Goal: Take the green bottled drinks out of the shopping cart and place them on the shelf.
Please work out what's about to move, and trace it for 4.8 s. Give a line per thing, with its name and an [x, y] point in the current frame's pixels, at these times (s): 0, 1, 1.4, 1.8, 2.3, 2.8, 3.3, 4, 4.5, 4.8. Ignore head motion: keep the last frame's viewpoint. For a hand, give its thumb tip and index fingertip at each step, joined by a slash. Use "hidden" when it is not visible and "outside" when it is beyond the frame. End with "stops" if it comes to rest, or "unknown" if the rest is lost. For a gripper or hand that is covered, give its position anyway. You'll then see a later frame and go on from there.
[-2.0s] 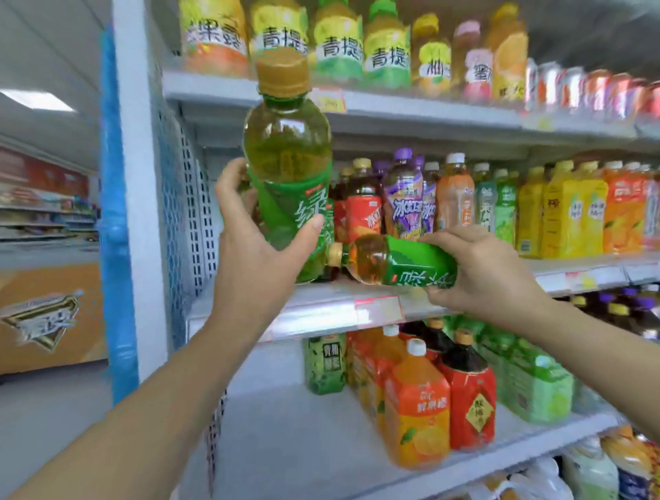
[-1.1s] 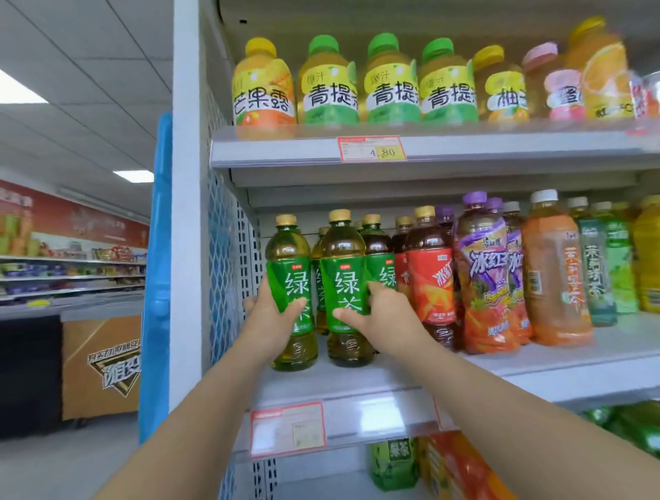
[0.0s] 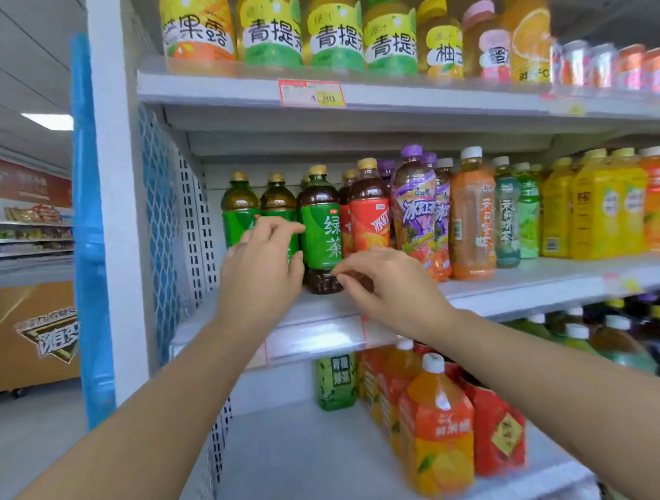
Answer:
small green tea bottle with yellow cap: hidden hidden hidden outside outside outside outside [274, 224] [258, 226] [249, 233]
small green tea bottle with yellow cap: hidden outside outside outside outside outside outside [346, 208] [310, 221] [297, 229]
left hand: [298, 249]/[300, 221] outside outside outside outside outside outside [309, 225]/[271, 166] [286, 207]/[265, 186] [269, 229]/[251, 196]
right hand: [341, 276]/[333, 276] outside outside outside outside outside outside [321, 218]/[369, 156] [280, 212]/[322, 173] [294, 274]/[310, 204]

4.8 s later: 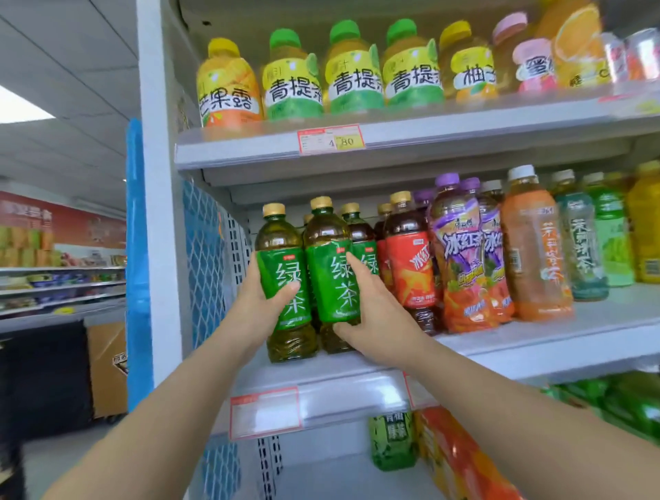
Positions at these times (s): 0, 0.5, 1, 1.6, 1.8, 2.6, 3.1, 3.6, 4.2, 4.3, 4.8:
small green tea bottle with yellow cap: [285, 283] [284, 283] [270, 283] stops
small green tea bottle with yellow cap: [332, 276] [320, 278] [291, 297] stops
small green tea bottle with yellow cap: hidden hidden hidden hidden hidden hidden hidden outside outside outside [380, 282]
left hand: [305, 278]/[287, 246] [294, 307]/[277, 268] [313, 321]/[313, 290] outside outside outside outside outside outside outside [415, 324]/[348, 237]
right hand: [332, 323]/[346, 248] [335, 312]/[321, 301] [352, 315]/[336, 313] unknown

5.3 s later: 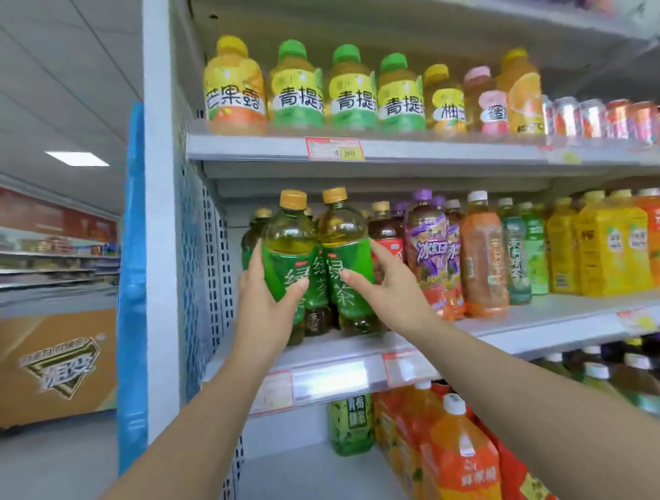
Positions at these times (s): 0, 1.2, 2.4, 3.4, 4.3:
small green tea bottle with yellow cap: [290, 266] hidden hidden hidden [287, 314]
small green tea bottle with yellow cap: [349, 263] hidden hidden hidden [321, 298]
large green plum tea bottle: outside outside outside outside [367, 467]
left hand: [307, 278]/[271, 233] outside outside outside [384, 476]/[345, 437]
right hand: [342, 272]/[347, 239] outside outside outside [433, 469]/[434, 436]

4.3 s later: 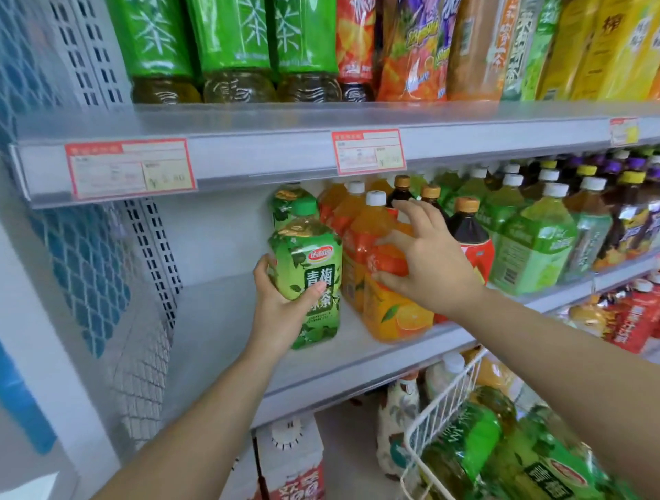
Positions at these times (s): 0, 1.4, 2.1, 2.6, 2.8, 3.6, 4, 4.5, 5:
large green plum tea bottle: [307, 278] [302, 234] stops
large green plum tea bottle: [552, 464] [552, 464] [562, 479] [637, 377] [560, 371] [310, 286] [313, 269] [320, 262] [322, 268]
left hand: [325, 285]/[284, 253] [451, 401]/[459, 380] [429, 401]/[454, 397] [472, 363]/[482, 341] [521, 387]/[453, 258] [327, 301]/[283, 241] [325, 279]/[285, 236] [328, 277]/[276, 245] [416, 414]/[434, 409]
right hand: [378, 277]/[382, 248] [504, 384]/[488, 362] [554, 440]/[568, 427] [602, 275]/[602, 255] [503, 240]/[500, 208] [391, 277]/[388, 224] [390, 276]/[388, 223] [390, 278]/[389, 220] [499, 459]/[458, 408]

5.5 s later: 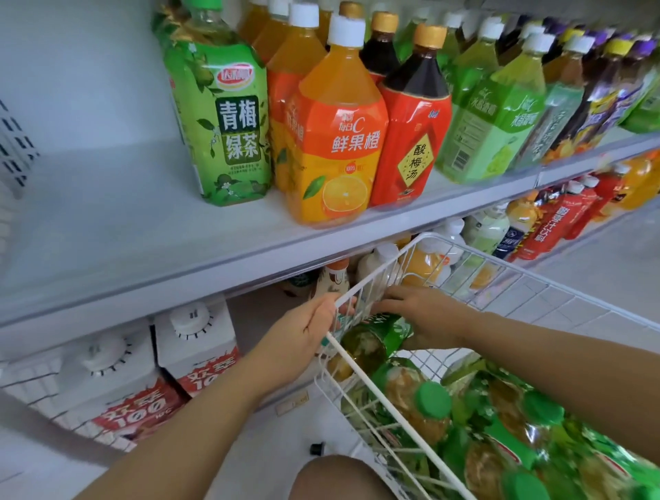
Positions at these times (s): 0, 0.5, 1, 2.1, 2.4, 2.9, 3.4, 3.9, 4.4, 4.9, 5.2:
small green tea bottle with yellow cap: [369, 345] [466, 210] hidden hidden hidden hidden hidden hidden hidden hidden hidden
large green plum tea bottle: [410, 412] [410, 412] [410, 412] [410, 412] [410, 412] [410, 412] [410, 412] [411, 406] [453, 348] [207, 185] [119, 115]
left hand: [336, 293]/[355, 309] [336, 261]/[350, 249] unknown
right hand: [393, 343]/[366, 303] [469, 249]/[454, 176] outside outside outside outside [464, 235]/[443, 215] [427, 401]/[399, 342] [453, 305]/[454, 294] outside [284, 111]/[294, 29]

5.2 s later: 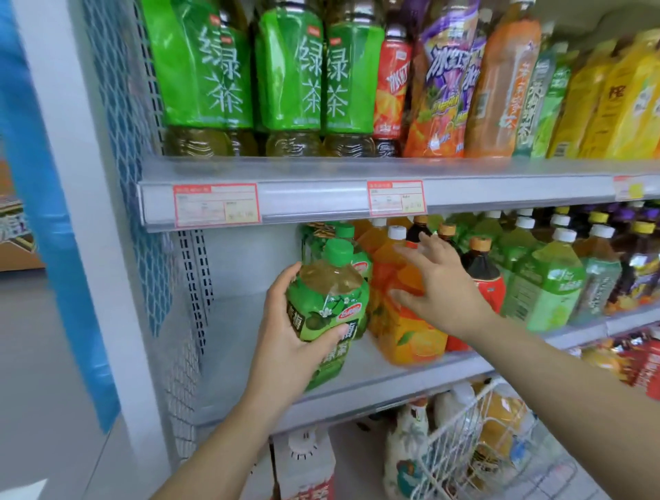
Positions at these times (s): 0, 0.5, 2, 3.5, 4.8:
large green plum tea bottle: [326, 314] [351, 311] [357, 311] stops
large green plum tea bottle: hidden hidden [640, 488] [276, 303] [285, 265]
left hand: [348, 330]/[307, 264] [373, 311]/[328, 258] [471, 453]/[482, 434] [292, 305]/[241, 260] [320, 309]/[325, 288]
right hand: [390, 295]/[395, 251] [396, 299]/[400, 272] [623, 437]/[637, 431] [340, 311]/[346, 264] [361, 324]/[361, 278]

